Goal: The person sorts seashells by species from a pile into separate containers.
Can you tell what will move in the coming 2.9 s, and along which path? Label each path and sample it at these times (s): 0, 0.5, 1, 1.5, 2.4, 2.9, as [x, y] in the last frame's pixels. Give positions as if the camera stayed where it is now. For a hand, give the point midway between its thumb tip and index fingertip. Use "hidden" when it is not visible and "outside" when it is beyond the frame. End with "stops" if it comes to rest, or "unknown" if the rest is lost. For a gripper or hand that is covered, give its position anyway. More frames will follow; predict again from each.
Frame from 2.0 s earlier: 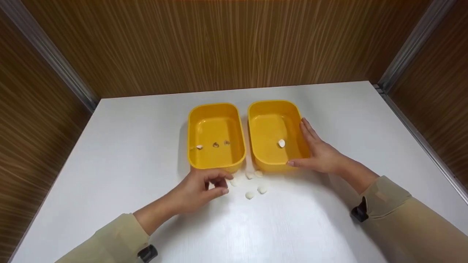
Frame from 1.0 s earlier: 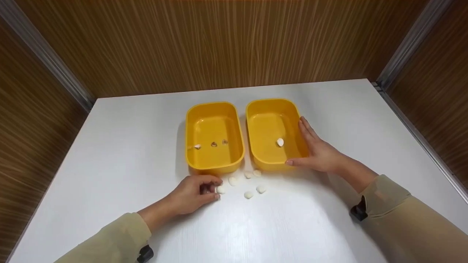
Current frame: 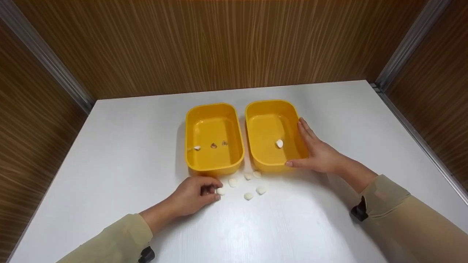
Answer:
small white seashell: [220, 191] [220, 192] [220, 193] [219, 197] [240, 149] [261, 121]
left hand: [225, 192] [225, 192] [224, 193] [223, 198] [245, 150] [266, 120]

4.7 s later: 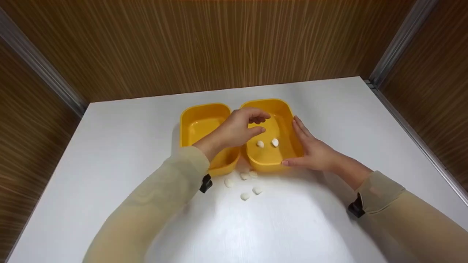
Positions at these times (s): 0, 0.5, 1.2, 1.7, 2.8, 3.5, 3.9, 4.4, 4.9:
small white seashell: [228, 183] [228, 183] [228, 183] [228, 183] [228, 184] [231, 192] stops
left hand: [272, 123] [265, 145] [239, 185] [229, 189] [232, 188] [236, 191] stops

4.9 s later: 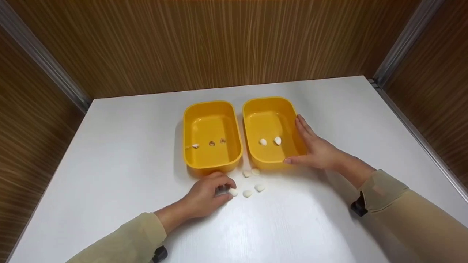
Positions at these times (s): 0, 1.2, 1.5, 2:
small white seashell: [233, 192] [243, 169] [249, 139] [265, 112]
left hand: [238, 191] [248, 169] [253, 140] [269, 113]

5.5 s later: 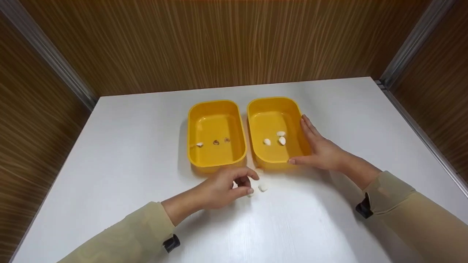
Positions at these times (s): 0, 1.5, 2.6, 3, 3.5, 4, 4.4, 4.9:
small white seashell: [250, 194] [250, 193] [251, 192] [251, 193] [250, 193] [250, 190] [256, 178] [263, 131]
left hand: [259, 185] [254, 193] [254, 192] [253, 193] [253, 192] [254, 190] [261, 178] [268, 132]

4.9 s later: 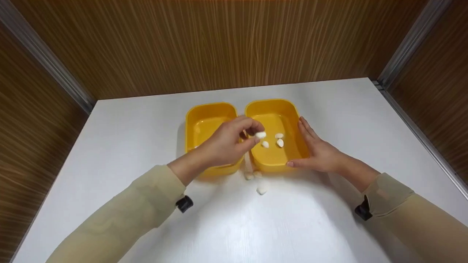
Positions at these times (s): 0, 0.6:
small white seashell: [260, 134] [264, 118]
left hand: [265, 135] [269, 118]

